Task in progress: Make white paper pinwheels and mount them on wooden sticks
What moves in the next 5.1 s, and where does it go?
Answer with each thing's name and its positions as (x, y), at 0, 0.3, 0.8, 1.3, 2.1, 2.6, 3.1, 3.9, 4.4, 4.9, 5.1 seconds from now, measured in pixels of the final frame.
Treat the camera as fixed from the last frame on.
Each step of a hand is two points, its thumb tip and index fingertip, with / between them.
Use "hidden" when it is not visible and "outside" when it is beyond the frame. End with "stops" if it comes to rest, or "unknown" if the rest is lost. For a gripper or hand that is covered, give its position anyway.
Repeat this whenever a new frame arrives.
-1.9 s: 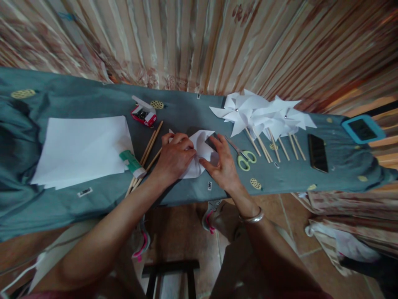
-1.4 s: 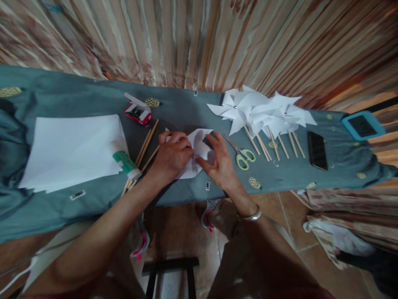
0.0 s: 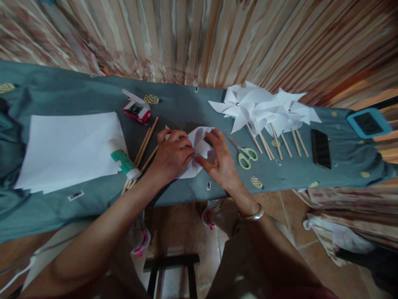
left hand: (195, 151)/(195, 157) (193, 153)/(195, 156) (190, 154)/(195, 158) (192, 154)/(194, 159) (192, 154)/(194, 159) (192, 155)/(196, 158) (192, 156)/(194, 159) (188, 161)/(194, 155) (186, 162)/(193, 156) (185, 163)/(193, 156) (184, 165)/(192, 155)
right hand: (197, 157)/(204, 136) (200, 161)/(201, 158) (200, 157)/(199, 157) (196, 155)/(195, 155) (195, 154)/(195, 153) (195, 153)/(196, 150) (211, 151)/(209, 143) (193, 150)/(199, 133) (197, 150)/(199, 134) stops

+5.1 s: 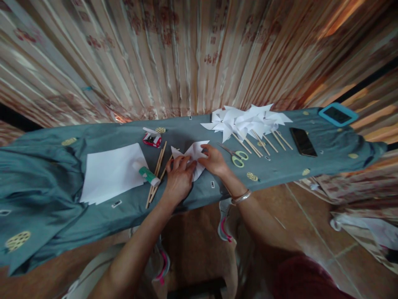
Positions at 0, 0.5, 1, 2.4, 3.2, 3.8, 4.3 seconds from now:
left hand: (191, 172)/(196, 164) (188, 174)/(195, 163) (187, 174)/(196, 161) (192, 163)/(180, 140) (201, 165)/(196, 161) (202, 164)/(196, 162) (195, 158)/(189, 160)
right hand: (200, 160)/(199, 147) (199, 160)/(199, 147) (200, 158)/(202, 144) (205, 153)/(212, 142) (202, 163)/(208, 144) (202, 162)/(211, 142) (203, 166)/(204, 164)

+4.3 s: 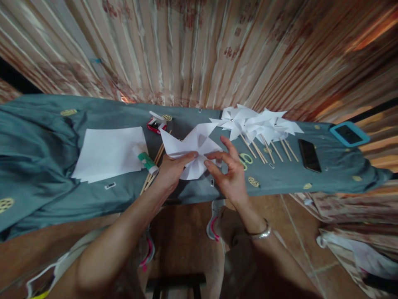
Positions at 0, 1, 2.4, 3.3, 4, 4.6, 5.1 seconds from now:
white paper pinwheel: (195, 152) (195, 152) (197, 153) (198, 154) (163, 133) (130, 113) (155, 121)
small metal pin: hidden hidden hidden hidden (179, 140) (180, 139) (194, 153)
right hand: (208, 162)/(209, 159) (204, 162)/(205, 158) (203, 162)/(205, 162) (204, 161)/(205, 164) (189, 151)/(184, 151) (183, 142)/(181, 143) (200, 156)/(198, 158)

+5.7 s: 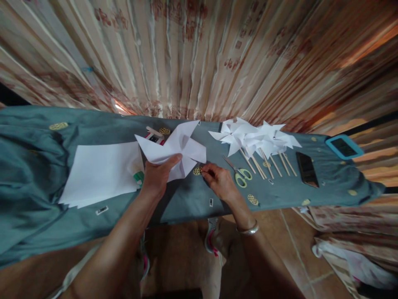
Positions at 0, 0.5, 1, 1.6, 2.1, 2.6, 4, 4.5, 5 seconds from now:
white paper pinwheel: (179, 152) (180, 157) (180, 164) (187, 172) (191, 173) (188, 174) (190, 177) (194, 179) (196, 181)
small metal pin: (201, 169) (199, 172) (198, 178) (194, 180) (196, 178) (194, 179) (196, 182) hidden hidden
left hand: (183, 155)/(175, 150) (183, 160)/(175, 154) (183, 167)/(174, 162) (192, 174)/(186, 168) (196, 175)/(188, 171) (195, 178)/(186, 173) (197, 182)/(188, 172) (199, 186)/(189, 174) (201, 188)/(195, 176)
right hand: (204, 173)/(200, 173) (202, 175)/(205, 170) (212, 174)/(213, 170) (197, 181)/(194, 181) (197, 179)/(197, 180) (196, 179)/(196, 181) (196, 182)/(199, 178) (200, 188)/(220, 149) (202, 189)/(221, 151)

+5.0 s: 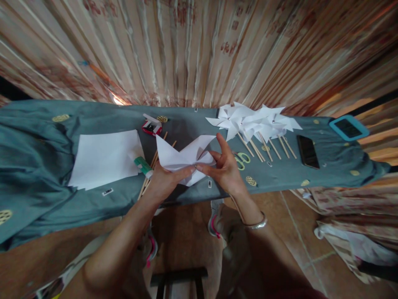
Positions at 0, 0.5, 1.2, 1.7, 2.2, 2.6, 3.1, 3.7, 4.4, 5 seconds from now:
left hand: (196, 167)/(191, 157) (196, 165)/(189, 158) (199, 170)/(191, 165) (196, 165)/(190, 160) (192, 163)/(187, 159) (190, 161)/(188, 158) (187, 161)/(184, 159) (185, 162)/(183, 162) (186, 163)/(183, 163) (189, 162)/(186, 159)
right hand: (197, 166)/(217, 133) (195, 165)/(224, 133) (199, 171)/(200, 170) (194, 166)/(196, 164) (194, 163)/(195, 163) (192, 162)/(194, 160) (189, 161)/(192, 155) (187, 163)/(190, 156) (188, 164)/(190, 158) (190, 161)/(192, 157)

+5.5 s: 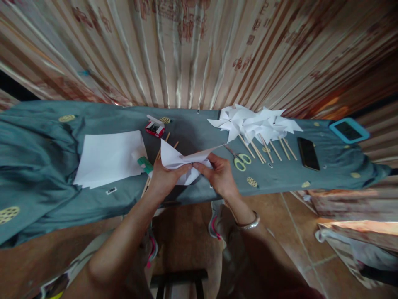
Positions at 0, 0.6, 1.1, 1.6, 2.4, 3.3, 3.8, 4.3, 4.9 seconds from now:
white paper pinwheel: (191, 162) (191, 166) (193, 178) (192, 173) (191, 173) (208, 157) (212, 160) (214, 186) (211, 199)
wooden stick: hidden (165, 157) (165, 157) (165, 157) (165, 157) (165, 160) (160, 149) (185, 175) (170, 170)
left hand: (190, 165)/(183, 159) (190, 168)/(188, 164) (187, 171)/(190, 172) (189, 164)/(188, 170) (195, 171)/(193, 174) (171, 148)/(177, 145) (168, 130)/(165, 123) (196, 163)/(191, 158) (186, 164)/(181, 158)
right hand: (193, 164)/(193, 162) (198, 169)/(194, 161) (201, 180)/(193, 171) (197, 176)/(190, 165) (199, 179)/(192, 175) (214, 160)/(213, 155) (218, 163)/(216, 157) (220, 187)/(216, 177) (214, 200)/(210, 190)

